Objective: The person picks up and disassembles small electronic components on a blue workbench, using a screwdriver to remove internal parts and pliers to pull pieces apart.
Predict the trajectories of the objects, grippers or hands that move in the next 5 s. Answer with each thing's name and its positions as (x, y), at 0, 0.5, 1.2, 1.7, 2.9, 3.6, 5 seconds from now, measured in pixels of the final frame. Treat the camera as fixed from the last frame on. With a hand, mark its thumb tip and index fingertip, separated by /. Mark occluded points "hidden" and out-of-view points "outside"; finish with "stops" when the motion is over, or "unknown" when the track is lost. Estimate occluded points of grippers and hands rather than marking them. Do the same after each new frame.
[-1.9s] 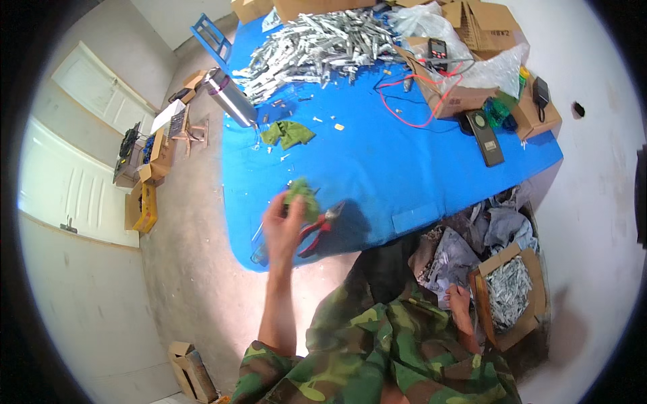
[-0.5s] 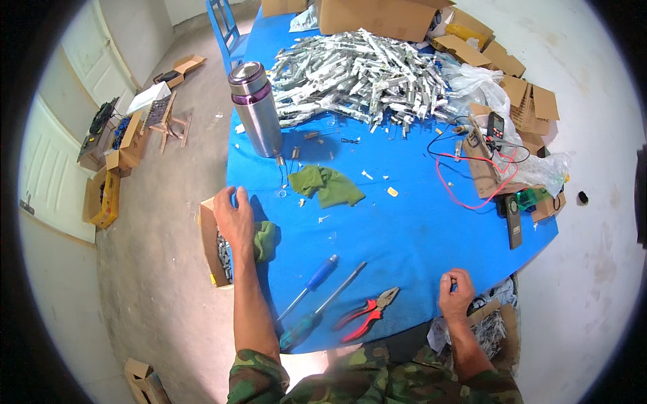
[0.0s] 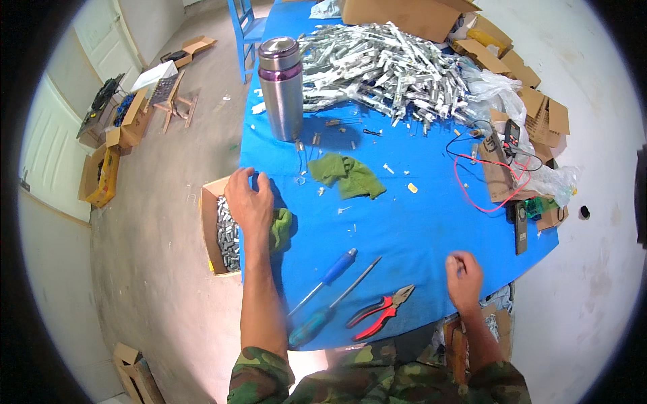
bunch of small metal parts with wire clips: (315, 141) (315, 141) (320, 139) (312, 145) (350, 118) (391, 116) (377, 130)
right hand: (448, 260)/(450, 258) (308, 186)/(310, 176) (324, 137)/(330, 136) (306, 150)/(319, 151) (344, 130)/(348, 123) (382, 125)/(389, 122) (376, 142)/(380, 131)

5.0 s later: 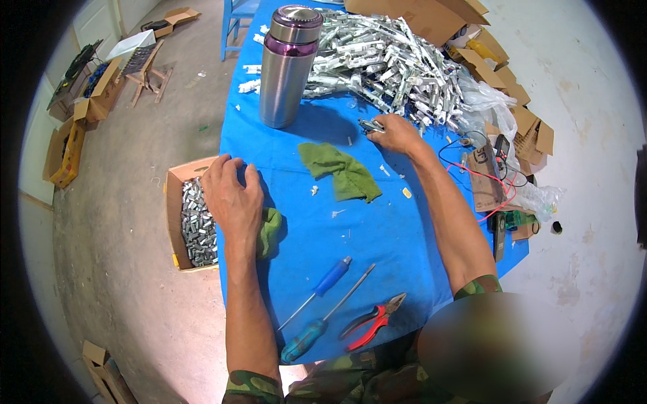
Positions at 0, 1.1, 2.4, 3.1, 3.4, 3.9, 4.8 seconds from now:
bunch of small metal parts with wire clips: (372, 126) (452, 315) hidden hidden hidden hidden hidden
small white plastic scraps: (314, 189) (314, 189) (314, 189) (314, 189) (314, 189) (324, 185) (359, 231)
left hand: (248, 168)/(239, 163) (219, 143)/(210, 138) (237, 161)/(229, 157) (246, 163)/(237, 161) stops
right hand: (369, 139)/(375, 128) (452, 311)/(447, 310) (457, 281)/(454, 275) (334, 211)/(335, 206) (323, 191)/(327, 182) (325, 186)/(329, 184) (353, 231)/(357, 228)

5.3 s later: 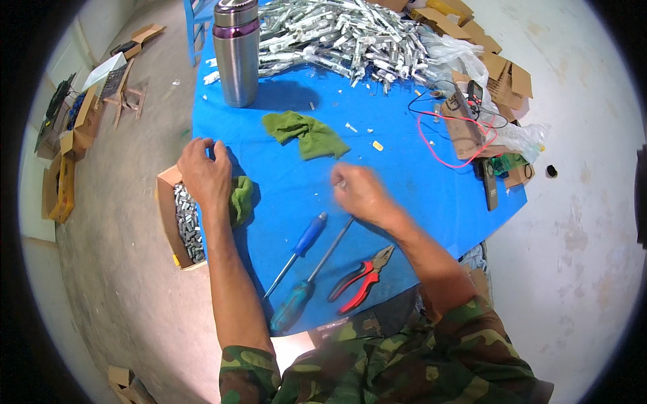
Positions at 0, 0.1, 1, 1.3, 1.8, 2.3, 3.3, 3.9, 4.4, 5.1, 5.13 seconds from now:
small white plastic scraps: (341, 183) (349, 179) (377, 187) hidden hidden hidden hidden hidden hidden hidden hidden
left hand: (218, 143)/(211, 143) (218, 143)/(211, 143) (213, 142)/(204, 141) (200, 142)/(190, 139) (195, 140)/(186, 138) (195, 146)/(188, 145) (206, 150)/(199, 148) (208, 150)/(201, 148) (204, 152)/(198, 151) stops
right hand: (338, 187)/(338, 182) (342, 185)/(340, 179) (367, 193)/(365, 194) (437, 248)/(431, 242) (492, 308)/(495, 309) (482, 254)/(484, 249) (453, 219)/(452, 215) (448, 213)/(449, 209) (407, 151)/(408, 144) (400, 71)/(394, 82) (400, 72)/(395, 82)

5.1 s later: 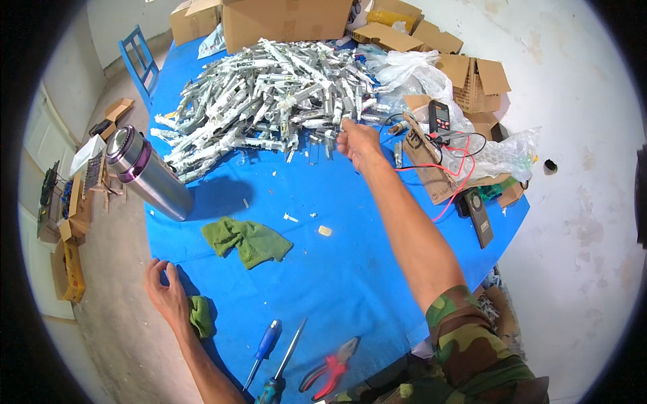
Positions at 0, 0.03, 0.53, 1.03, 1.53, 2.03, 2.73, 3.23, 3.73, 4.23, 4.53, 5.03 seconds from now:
long white slotted strip: (347, 109) (347, 110) (342, 160) (340, 196) (419, 258) (501, 332) hidden hidden hidden hidden hidden hidden
slim gray metal component: hidden hidden (347, 156) (347, 156) (347, 156) (347, 156) (347, 156) (347, 156) (350, 155) (363, 252) (398, 297) (397, 330)
left hand: (169, 267)/(165, 264) (169, 266)/(165, 264) (169, 265)/(165, 262) (169, 262)/(164, 259) (161, 250)/(156, 246) (157, 242)/(152, 238) (162, 254)/(158, 251) (168, 259)/(163, 256) (168, 262)/(164, 260) (164, 257)/(161, 255) (158, 252)/(161, 254) (189, 349)/(179, 337)
right hand: (344, 118)/(342, 132) (344, 119)/(342, 132) (346, 186)/(345, 187) (358, 231)/(353, 229) (438, 295)/(432, 290) (504, 348)/(502, 350) (468, 300)/(469, 292) (367, 197)/(369, 187) (356, 170)/(361, 169) (377, 274)/(372, 269) (402, 317)/(395, 314) (405, 342)/(395, 340)

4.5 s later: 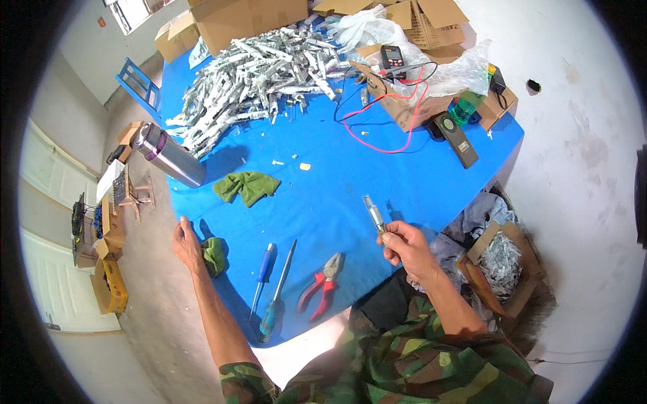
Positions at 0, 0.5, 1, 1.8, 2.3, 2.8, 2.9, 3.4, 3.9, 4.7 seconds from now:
slim gray metal component: (375, 215) (379, 247) (375, 285) (372, 288) (371, 287) (372, 287) (373, 290) (373, 286) stops
teal-handled screwdriver: (275, 298) (275, 298) (275, 298) (275, 298) (275, 298) (275, 298) (275, 298) (268, 295) (288, 320) (333, 338)
left hand: (182, 219)/(186, 224) (204, 282)/(198, 275) (306, 313)/(297, 306) (315, 305)/(297, 289) (317, 303)/(298, 290) (317, 304)/(297, 291) (319, 305)/(298, 291) (268, 317)/(250, 309) (291, 344)/(281, 336) (317, 361)/(324, 347)
right hand: (383, 235)/(379, 234) (390, 260)/(382, 260) (386, 292)/(370, 293) (384, 294)/(370, 293) (384, 292)/(367, 293) (381, 287)/(370, 293) (380, 289)/(371, 295) (379, 287)/(367, 295) stops

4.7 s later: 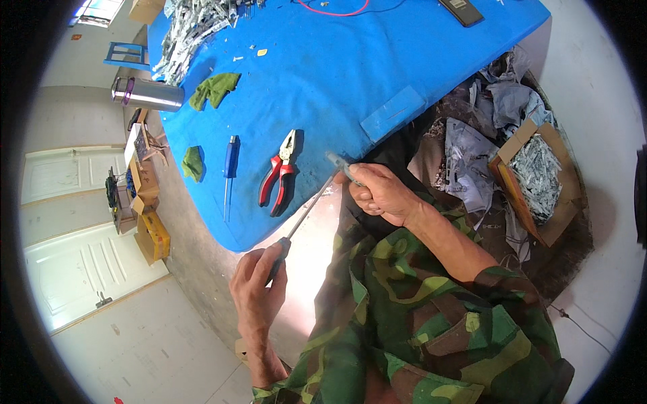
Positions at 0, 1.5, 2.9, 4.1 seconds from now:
teal-handled screwdriver: (290, 235) (280, 232) (277, 230) (285, 238)
left hand: (278, 264)/(277, 246) (273, 258)/(267, 235) (274, 253)/(267, 237) (276, 264)/(276, 241)
right hand: (352, 169)/(339, 184) (344, 176)/(355, 187) stops

